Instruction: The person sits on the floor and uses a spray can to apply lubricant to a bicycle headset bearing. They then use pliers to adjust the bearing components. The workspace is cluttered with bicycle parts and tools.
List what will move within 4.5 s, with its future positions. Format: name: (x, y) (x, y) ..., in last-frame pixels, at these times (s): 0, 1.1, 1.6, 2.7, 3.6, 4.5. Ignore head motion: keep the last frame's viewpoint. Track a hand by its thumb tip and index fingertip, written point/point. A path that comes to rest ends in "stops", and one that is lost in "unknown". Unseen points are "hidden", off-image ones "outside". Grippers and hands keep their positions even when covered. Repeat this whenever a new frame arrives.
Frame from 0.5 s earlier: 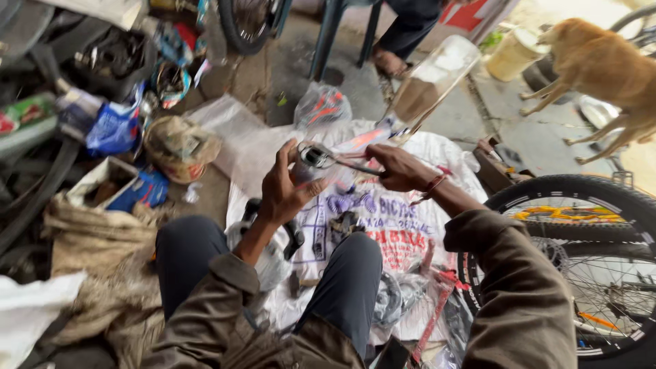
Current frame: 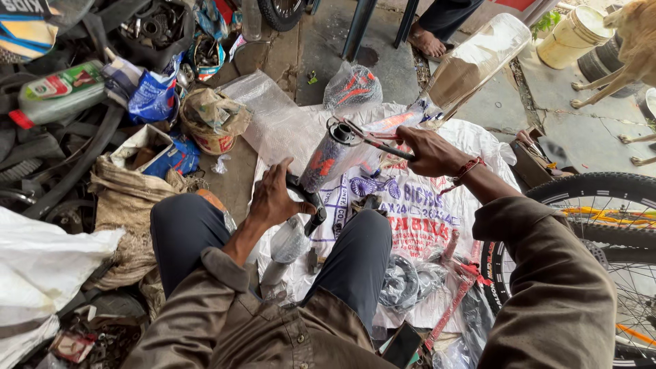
long-handled metal pliers: (373, 139) (370, 137) (372, 135) (380, 150) (385, 152) (304, 302)
left hand: (316, 214)/(287, 157) (316, 214)/(293, 160) (317, 216)/(295, 162) (317, 219)/(289, 163) (323, 210)/(299, 158) (325, 180)/(310, 162)
right hand: (414, 158)/(404, 142) (398, 154)/(391, 131) (414, 149)/(396, 133) (426, 176)/(412, 158) (417, 197)/(408, 162) (324, 225)/(330, 228)

